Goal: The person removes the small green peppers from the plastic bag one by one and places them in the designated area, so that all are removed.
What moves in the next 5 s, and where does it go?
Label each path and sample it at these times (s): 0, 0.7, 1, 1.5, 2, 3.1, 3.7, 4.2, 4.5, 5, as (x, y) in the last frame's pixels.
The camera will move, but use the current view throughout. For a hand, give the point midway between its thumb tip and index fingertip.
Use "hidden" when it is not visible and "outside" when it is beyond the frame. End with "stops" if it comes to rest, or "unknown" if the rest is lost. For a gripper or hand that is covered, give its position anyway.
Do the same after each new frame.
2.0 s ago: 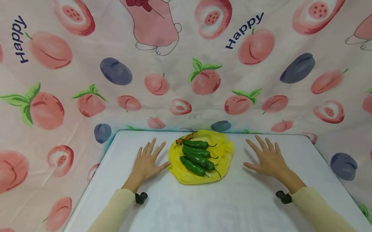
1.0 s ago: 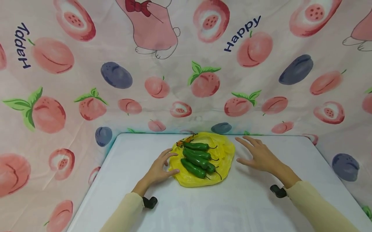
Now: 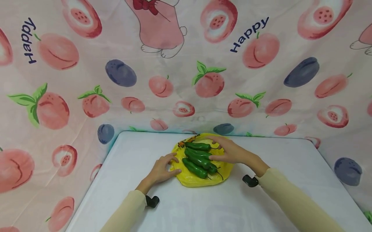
green pepper: (197, 160) (197, 160) (196, 159) (196, 160) (197, 159) (203, 152) (209, 149) (217, 148) (222, 148) (231, 147)
right hand: (208, 147) (192, 155) (192, 158) (193, 161) (193, 160) (202, 151) (209, 147) (216, 146) (221, 146) (229, 144)

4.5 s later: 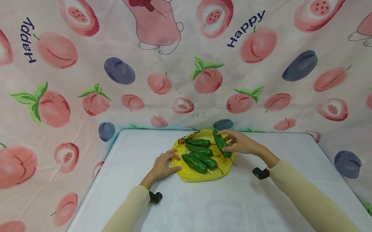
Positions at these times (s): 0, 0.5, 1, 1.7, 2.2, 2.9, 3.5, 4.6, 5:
green pepper: (221, 144) (230, 143) (240, 141) (249, 142) (252, 144) (253, 146) stops
right hand: (220, 142) (229, 140) (238, 138) (247, 139) (249, 141) (249, 143) (248, 143) (249, 142) (252, 141)

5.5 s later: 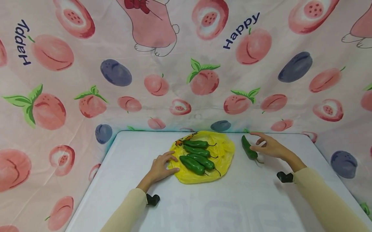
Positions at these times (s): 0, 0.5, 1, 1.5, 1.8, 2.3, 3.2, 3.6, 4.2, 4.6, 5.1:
right hand: (251, 140) (247, 139) (241, 138) (233, 136) (227, 136) (215, 136) (201, 139) (198, 141) (197, 143) stops

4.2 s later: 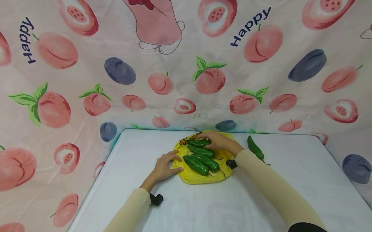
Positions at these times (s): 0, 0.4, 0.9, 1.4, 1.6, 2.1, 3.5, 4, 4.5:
slender green pepper: (199, 143) (200, 143) (200, 144) (202, 143) (203, 144) (203, 141) (225, 138) (243, 137) (264, 140)
right hand: (201, 143) (201, 144) (202, 145) (204, 145) (205, 145) (205, 144) (229, 142) (246, 141) (266, 141)

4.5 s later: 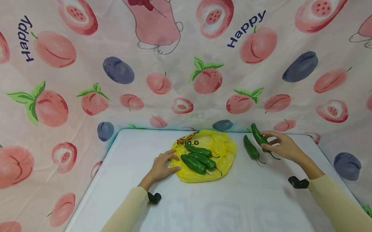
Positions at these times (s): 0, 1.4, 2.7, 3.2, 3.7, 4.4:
slender green pepper: (260, 139) (265, 145) (263, 146) (263, 147) (260, 146) (259, 144)

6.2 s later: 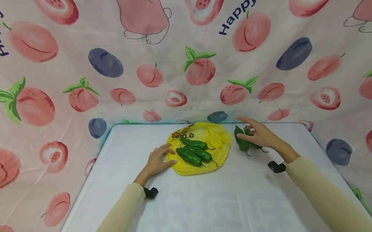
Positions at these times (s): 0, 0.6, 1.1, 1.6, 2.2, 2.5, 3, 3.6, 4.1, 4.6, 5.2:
right hand: (237, 127) (222, 126) (210, 127) (202, 130) (194, 137) (193, 139) (192, 142) (194, 143) stops

